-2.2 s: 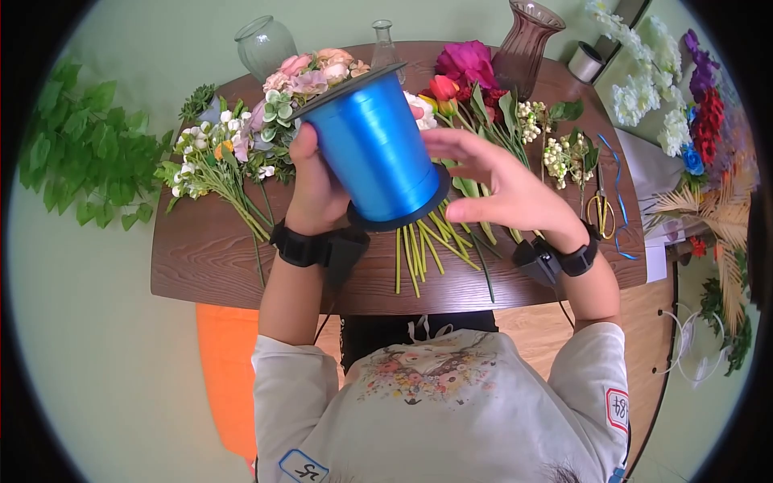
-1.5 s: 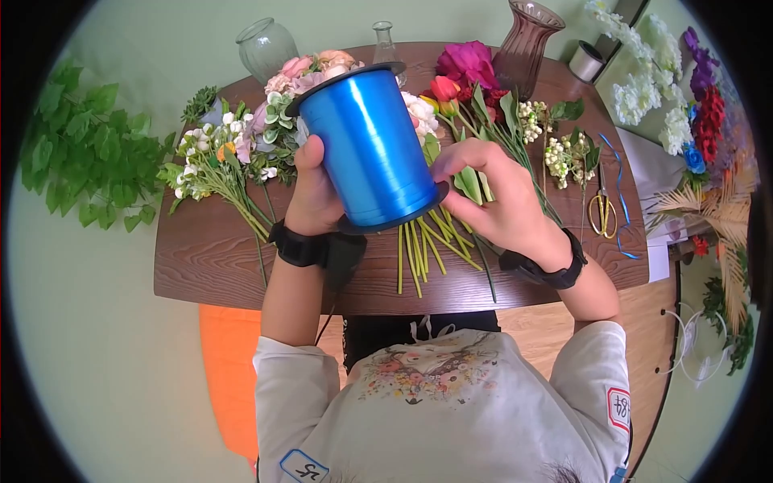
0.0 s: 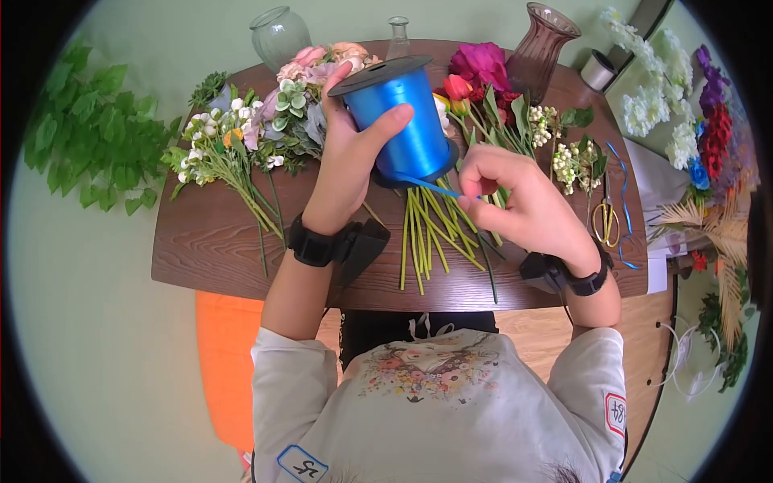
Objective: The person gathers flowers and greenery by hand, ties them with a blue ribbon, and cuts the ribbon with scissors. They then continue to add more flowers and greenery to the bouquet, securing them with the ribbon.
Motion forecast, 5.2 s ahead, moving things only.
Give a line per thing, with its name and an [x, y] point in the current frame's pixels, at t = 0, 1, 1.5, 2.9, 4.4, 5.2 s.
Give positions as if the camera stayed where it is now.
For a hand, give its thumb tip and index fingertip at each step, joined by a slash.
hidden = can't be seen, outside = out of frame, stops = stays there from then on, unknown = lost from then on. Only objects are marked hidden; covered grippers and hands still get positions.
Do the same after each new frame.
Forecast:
blue ribbon spool: [399, 123] [390, 128] [349, 170] [335, 229] [369, 211] [392, 201]
length of blue ribbon: [432, 187] [474, 178] [435, 189] [362, 255] [415, 236] [450, 248]
left hand: [407, 111]/[354, 68] [333, 108]/[378, 70] [354, 161]/[306, 103] [346, 233]/[302, 184] [364, 217]/[381, 167] [384, 214]/[408, 163]
right hand: [468, 201]/[481, 194] [533, 167]/[532, 178] [485, 175]/[489, 177] [377, 253]/[381, 252] [453, 235]/[454, 231] [516, 264]/[517, 261]

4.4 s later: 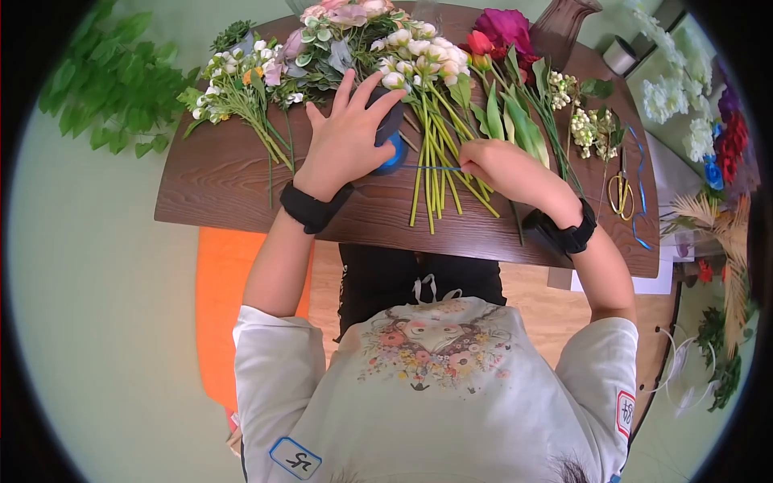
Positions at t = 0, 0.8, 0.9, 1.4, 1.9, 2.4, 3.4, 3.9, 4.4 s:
blue ribbon spool: [385, 135] [409, 128] [412, 128] [355, 131] [356, 136] [380, 128] [366, 142] [357, 147] [357, 144]
length of blue ribbon: [430, 168] [465, 188] [469, 187] [468, 176] [482, 162] [498, 162] [521, 162] [524, 171] [505, 164]
left hand: [380, 142]/[402, 93] [400, 141]/[428, 93] [407, 143]/[435, 96] [361, 131]/[359, 84] [353, 138]/[363, 86] [375, 139]/[392, 86] [368, 151]/[364, 89] [356, 149]/[344, 94] [356, 155]/[359, 97]
right hand: [470, 169]/[471, 166] [532, 211]/[533, 209] [538, 210]/[538, 208] [538, 189]/[536, 183] [567, 171]/[568, 169] [600, 183]/[600, 179] [623, 178]/[625, 179] [629, 194]/[631, 202] [624, 184]/[624, 191]

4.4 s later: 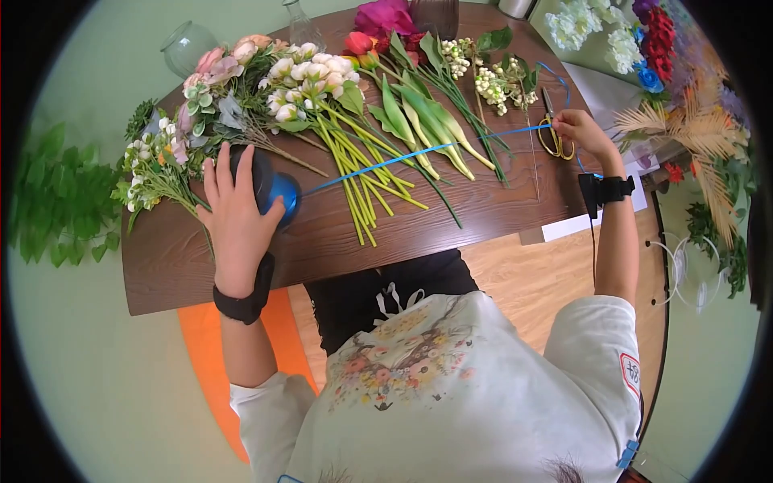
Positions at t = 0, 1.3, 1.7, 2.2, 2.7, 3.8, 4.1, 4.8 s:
blue ribbon spool: [268, 191] [251, 190] stops
gold-handled scissors: [552, 128] [552, 128] [552, 128] [551, 123] [571, 133] [358, 214] [348, 208] [340, 204]
length of blue ribbon: [425, 151] [439, 135] [431, 132] [423, 163] [407, 161] [420, 162] [412, 154] [518, 138]
left hand: [266, 204]/[248, 150] [310, 188]/[312, 189] [310, 185]/[313, 187] [314, 183]/[311, 187] [315, 184]/[313, 185] [308, 191]/[310, 193] stops
right hand: [553, 124]/[557, 131] [557, 101]/[560, 108] [554, 90]/[554, 93] [553, 139]/[562, 132] [568, 134]/[564, 142] [346, 188]/[370, 238] [334, 184]/[354, 228] [326, 193]/[347, 231]

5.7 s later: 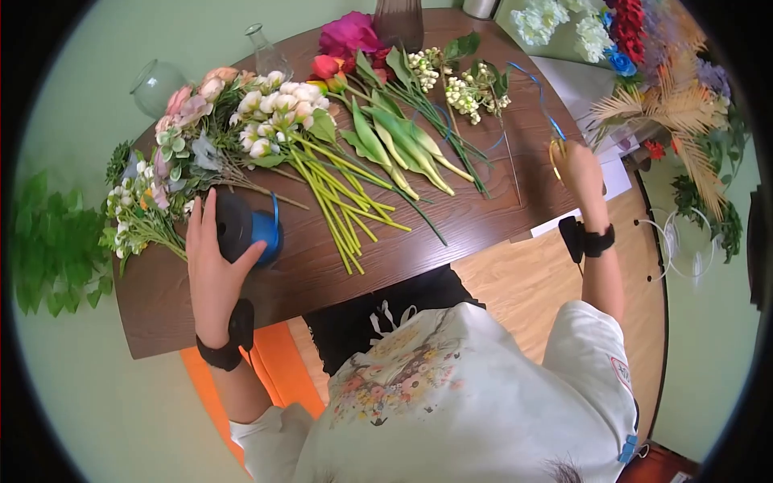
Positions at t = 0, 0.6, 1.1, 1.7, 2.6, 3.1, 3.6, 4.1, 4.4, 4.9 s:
gold-handled scissors: [556, 151] [527, 146] stops
length of blue ribbon: [493, 145] [493, 145] [493, 145] [507, 87] [544, 17] [550, 100] [554, 114] [546, 114] stops
right hand: [548, 143]/[566, 155] [527, 157]/[539, 161] [538, 157]/[537, 158] [545, 88]/[540, 88] [566, 38]/[567, 39] [575, 142]/[577, 148] [578, 137]/[573, 135] [569, 126]/[570, 124] [530, 157]/[536, 142] [302, 213]/[281, 198]

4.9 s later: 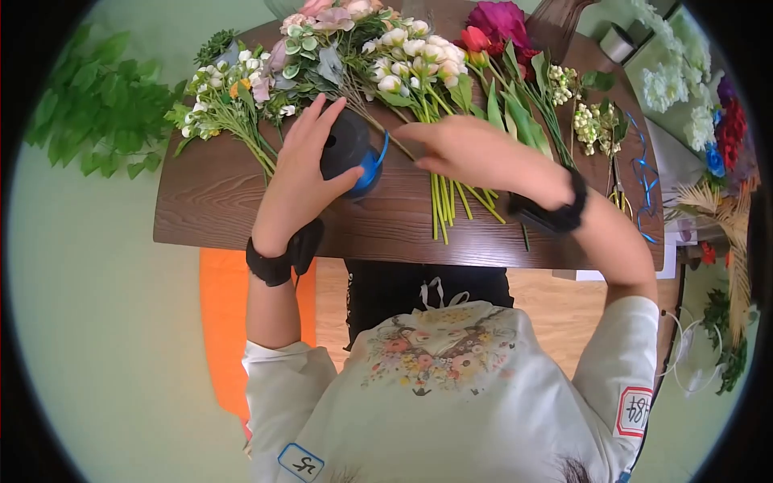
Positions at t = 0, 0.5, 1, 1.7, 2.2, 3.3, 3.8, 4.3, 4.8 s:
blue ribbon spool: [350, 155] [348, 154] [336, 150] [345, 155] [348, 157] [355, 163] [355, 164] [360, 168] [354, 182]
left hand: [352, 169]/[343, 101] [350, 170]/[343, 105] [307, 137]/[307, 93] [312, 125]/[325, 89] [310, 128]/[324, 85] [350, 133]/[340, 87] [347, 134]/[343, 89] [351, 145]/[346, 87] [339, 173]/[349, 87]
right hand: [429, 162]/[412, 138] [390, 159]/[389, 156] [402, 133]/[390, 126] [413, 170]/[406, 158] [421, 176]/[407, 142] [417, 179]/[416, 168] [428, 196]/[420, 186] [431, 182]/[430, 170] [428, 195]/[432, 181]

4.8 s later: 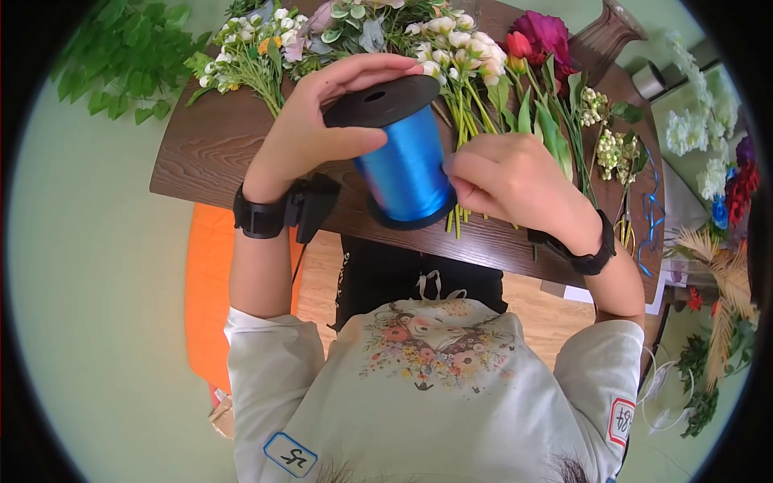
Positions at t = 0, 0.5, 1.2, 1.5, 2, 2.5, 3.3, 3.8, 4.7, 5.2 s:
blue ribbon spool: [399, 157] [404, 162] [446, 113] [452, 114] [454, 113] [452, 114] [461, 137] [433, 131] [394, 143] [394, 151]
left hand: [392, 144]/[407, 60] [373, 211]/[411, 82] [442, 198]/[466, 204] [449, 202]/[473, 209] [450, 202]/[480, 205] [442, 198]/[463, 204] [437, 224]/[451, 231] [422, 195]/[433, 144] [405, 142]/[390, 74] [385, 116]/[392, 71]
right hand: [463, 186]/[471, 173] [468, 181]/[444, 135] [495, 112]/[488, 66] [495, 108]/[493, 65] [502, 106]/[497, 73] [505, 115]/[505, 96] [519, 128]/[513, 109] [508, 118]/[511, 108] [456, 167]/[453, 161] [464, 171]/[462, 170]

